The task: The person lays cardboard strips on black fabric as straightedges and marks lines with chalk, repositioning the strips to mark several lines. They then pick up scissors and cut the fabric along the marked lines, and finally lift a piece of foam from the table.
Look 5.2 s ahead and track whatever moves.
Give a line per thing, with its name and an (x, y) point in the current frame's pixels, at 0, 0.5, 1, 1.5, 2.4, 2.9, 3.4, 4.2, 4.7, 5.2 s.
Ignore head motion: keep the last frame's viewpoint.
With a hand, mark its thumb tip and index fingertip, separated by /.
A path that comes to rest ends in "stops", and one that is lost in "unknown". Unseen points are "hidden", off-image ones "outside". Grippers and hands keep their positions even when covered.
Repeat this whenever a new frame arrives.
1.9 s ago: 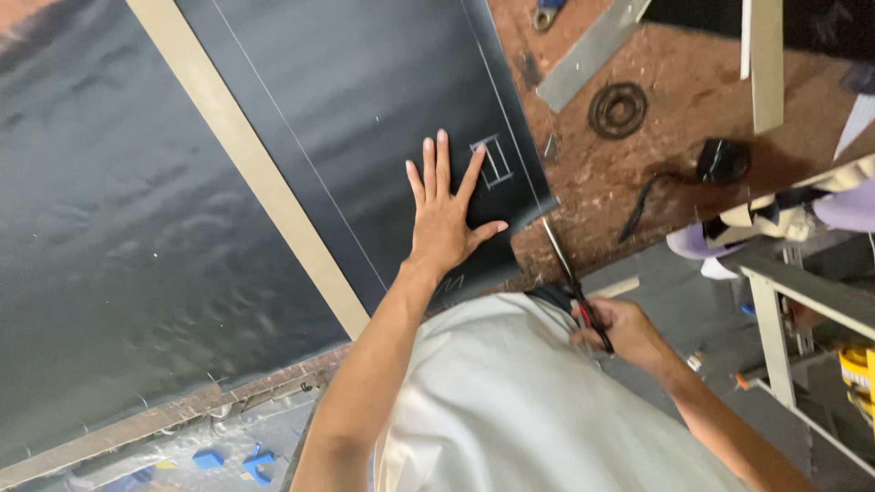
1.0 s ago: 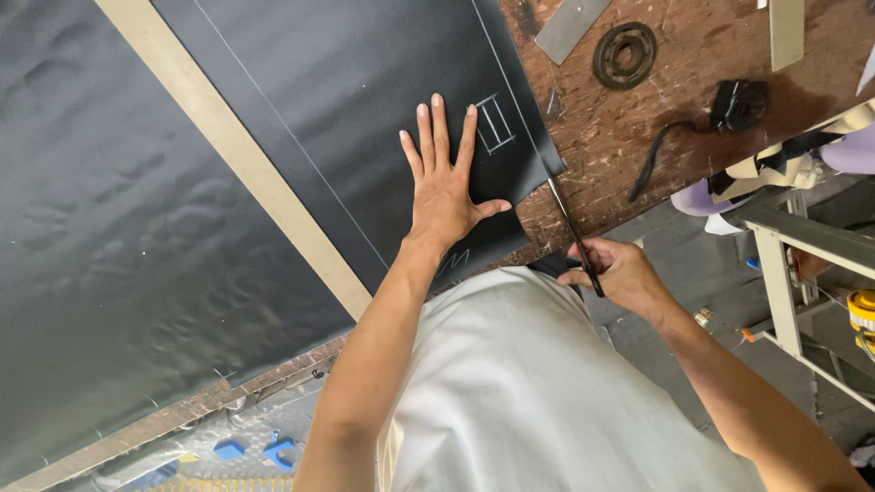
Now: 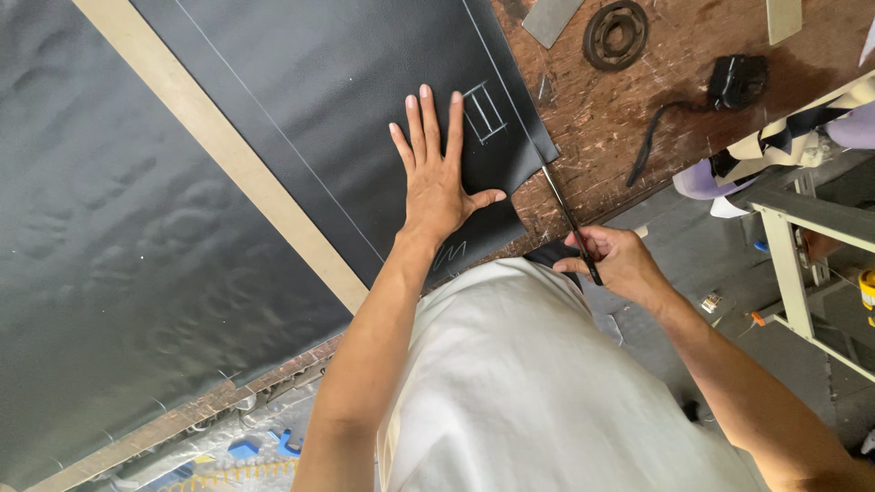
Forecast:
black scissors with red handle trim: (566, 215) (566, 211) (558, 199) (548, 183) (542, 165) (536, 151) (530, 140) (520, 117) (511, 96) (510, 88)
left hand: (506, 204)/(450, 96) (505, 204)/(477, 103) (506, 203)/(482, 103) (506, 202)/(483, 103) (505, 202)/(482, 103) (504, 202)/(482, 103) (504, 202)/(479, 100) (503, 200)/(476, 99) (503, 199)/(475, 97) (537, 175)/(523, 111)
right hand: (559, 268)/(569, 249) (558, 268)/(571, 251) (549, 255)/(562, 238) (541, 241)/(552, 223) (534, 224)/(546, 207) (524, 210)/(536, 192) (517, 197)/(523, 181) (508, 176)/(518, 160) (499, 158)/(518, 146) (504, 152)/(518, 144)

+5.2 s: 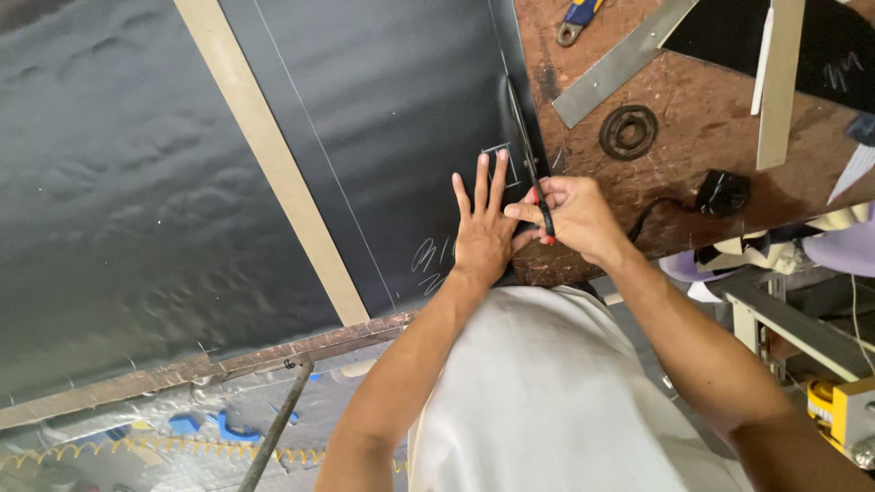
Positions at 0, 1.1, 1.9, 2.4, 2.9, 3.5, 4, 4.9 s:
black scissors with red handle trim: (529, 157) (517, 104) (502, 43) (493, 5) outside outside outside (591, 152)
narrow black fabric strip: (520, 75) (520, 75) (520, 75) (520, 75) (520, 75) (520, 75) (520, 75) (479, 139)
left hand: (536, 234)/(536, 177) (538, 234)/(546, 182) (541, 234)/(550, 182) (539, 235)/(549, 184) (540, 235)/(549, 183) (541, 235)/(550, 183) (528, 239)/(548, 197) (360, 337)/(358, 319)
right hand: (511, 210)/(525, 206) (497, 155)/(512, 148) (478, 91)/(497, 90) (466, 53)/(490, 51) (454, 10)/(476, 13) outside (459, 23)/(487, 22) (572, 209)/(582, 194)

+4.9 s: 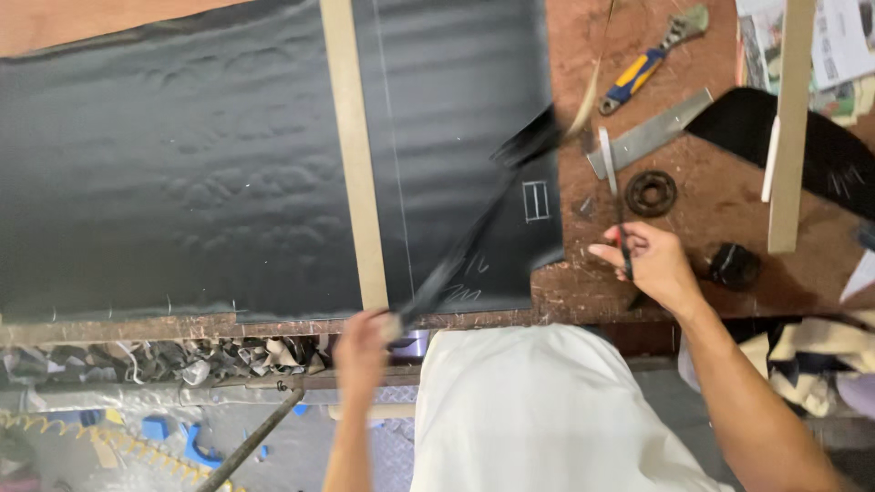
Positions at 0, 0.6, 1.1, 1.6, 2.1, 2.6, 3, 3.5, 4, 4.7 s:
black scissors with red handle trim: (617, 205) (559, 252) (485, 367) (444, 371) (432, 367) (430, 362) (427, 347) (421, 332) (415, 313) (409, 280)
narrow black fabric strip: (526, 148) (274, 379) hidden hidden hidden hidden hidden hidden hidden hidden
left hand: (375, 335)/(377, 318) outside (291, 291)/(271, 268) (378, 270)/(386, 239) (390, 279)/(382, 239) (398, 312)/(383, 238) (396, 317)/(383, 238) (396, 317)/(383, 238) (396, 316)/(383, 239) (397, 314)/(391, 242)
right hand: (593, 250)/(604, 242) (545, 298)/(559, 287) (490, 411)/(496, 397) (434, 417)/(439, 398) (412, 403)/(422, 390) (409, 400)/(420, 390) (404, 382)/(419, 374) (394, 363)/(411, 354) (389, 344)/(408, 336) (384, 318)/(404, 316)

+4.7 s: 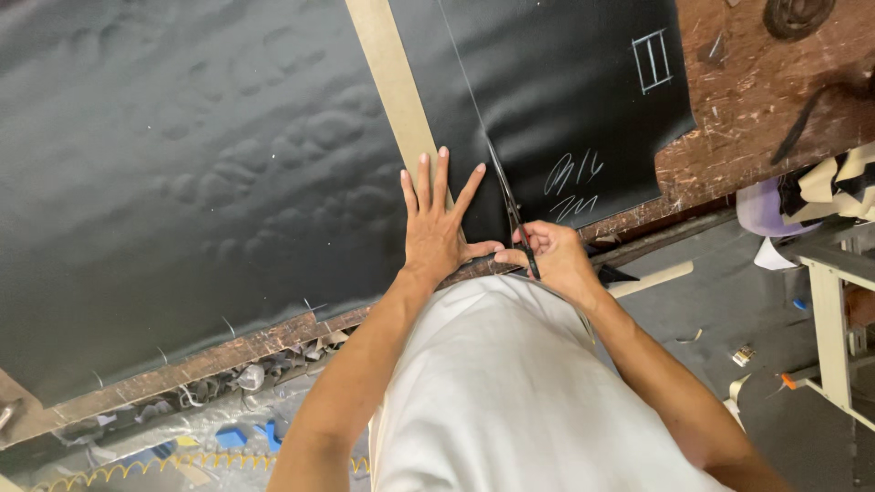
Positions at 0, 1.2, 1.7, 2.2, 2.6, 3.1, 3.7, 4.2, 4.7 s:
black scissors with red handle trim: (510, 205) (490, 146) (479, 110) (467, 73) (460, 51) (450, 16) outside outside outside
right hand: (496, 257)/(514, 247) (473, 196)/(491, 186) (461, 159)/(479, 152) (448, 124)/(468, 118) (440, 102)/(462, 96) (430, 71)/(453, 65) (412, 22)/(437, 19) outside outside

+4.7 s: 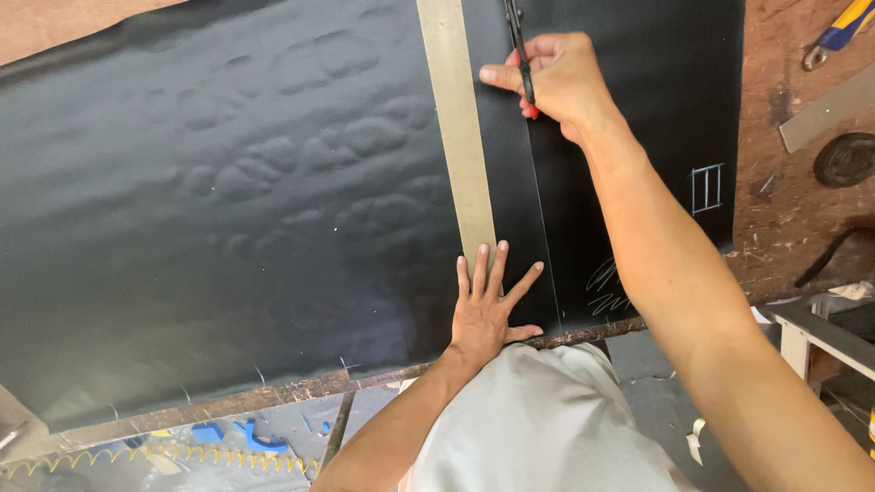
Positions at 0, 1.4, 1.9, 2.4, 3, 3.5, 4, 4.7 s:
black scissors with red handle trim: (520, 41) (629, 282) (617, 328) (594, 337) (607, 295) (611, 290) (613, 291) (615, 298)
black fabric panel with chalk markings: (637, 118) (503, 107) (478, 98) (475, 107) (456, 98) (443, 104) stops
left hand: (543, 333)/(539, 265) (372, 144)/(416, 101) (605, 231)/(629, 186) (584, 272)/(621, 239) (603, 251)/(658, 197) stops
right hand: (486, 77)/(509, 73) (599, 320)/(613, 295) (589, 368)/(595, 356) (568, 373)/(574, 358) (574, 335)/(584, 326) (574, 332)/(588, 324) (575, 333)/(589, 327) (578, 336)/(591, 330)

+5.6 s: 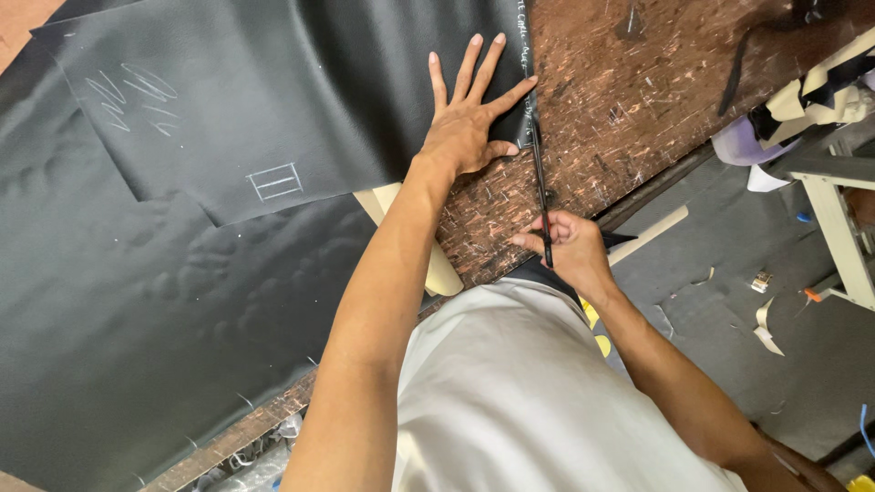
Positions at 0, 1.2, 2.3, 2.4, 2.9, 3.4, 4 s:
black scissors with red handle trim: (541, 189) (538, 156) (536, 126) (534, 119) (533, 108) (531, 90) (529, 65)
left hand: (512, 162)/(535, 78) (513, 160)/(509, 47) (512, 161)/(507, 44) (511, 162)/(505, 45) stops
right hand: (517, 238)/(532, 229) (511, 205)/(528, 198) (508, 172)/(524, 167) (507, 168)/(523, 163) (504, 151)/(523, 147) (503, 133)/(518, 130) (502, 110)/(522, 106)

